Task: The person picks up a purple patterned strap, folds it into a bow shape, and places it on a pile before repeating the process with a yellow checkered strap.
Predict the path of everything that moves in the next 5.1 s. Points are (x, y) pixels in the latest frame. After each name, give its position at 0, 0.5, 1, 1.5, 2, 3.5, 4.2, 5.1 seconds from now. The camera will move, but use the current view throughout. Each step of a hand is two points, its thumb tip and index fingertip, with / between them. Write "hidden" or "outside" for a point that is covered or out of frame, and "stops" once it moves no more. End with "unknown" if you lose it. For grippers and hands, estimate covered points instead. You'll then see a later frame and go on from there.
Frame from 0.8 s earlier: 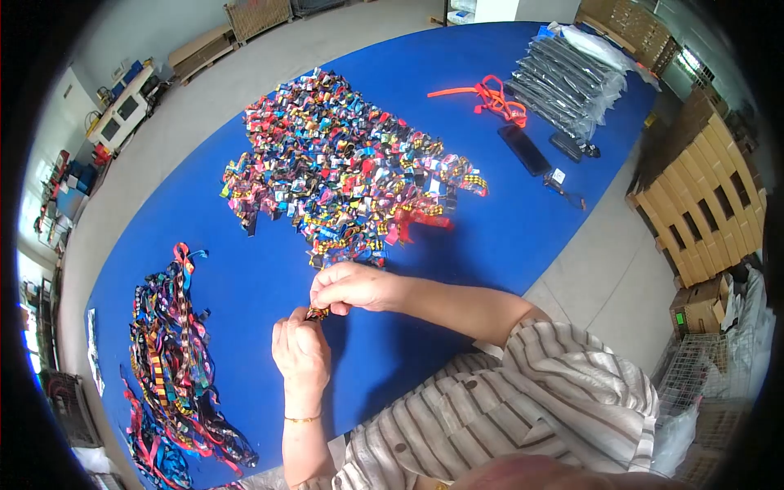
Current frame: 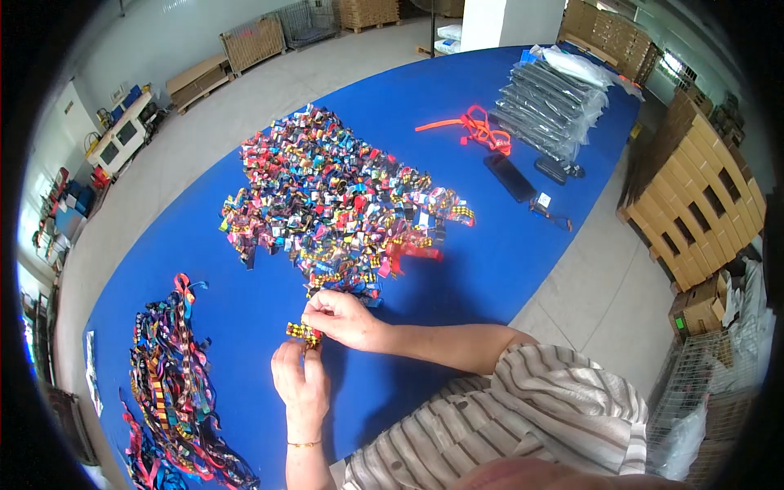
yellow checkered strap: (305, 333) (291, 314) (290, 332) (283, 340) (295, 342) (295, 343) (298, 340) (299, 347)
left hand: (314, 350)/(311, 349) (281, 343)/(277, 333) (274, 342)/(283, 335) (291, 346)/(278, 341) (297, 345)/(286, 350) (282, 343)/(281, 350) (300, 343)/(287, 338) (296, 348)/(291, 346)
right hand: (304, 318)/(307, 321) (306, 304)/(305, 301) (308, 325)/(305, 320) (302, 334)/(305, 331) (304, 325)/(306, 325) (306, 343)/(311, 339) (302, 327)/(307, 332) (304, 331)/(310, 335)

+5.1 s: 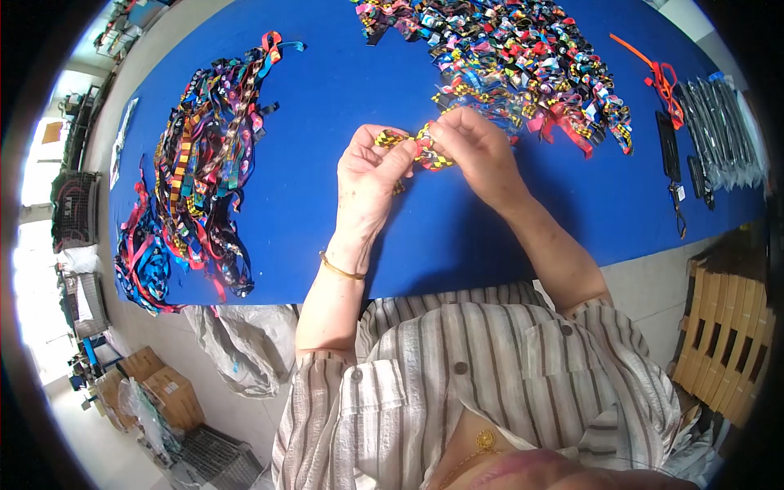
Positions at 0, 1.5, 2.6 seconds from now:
left hand: (410, 144)/(403, 138) (416, 149)/(403, 150) (416, 158)/(416, 149)
right hand: (435, 129)/(438, 138) (427, 147)/(426, 153) (425, 138)/(422, 146)

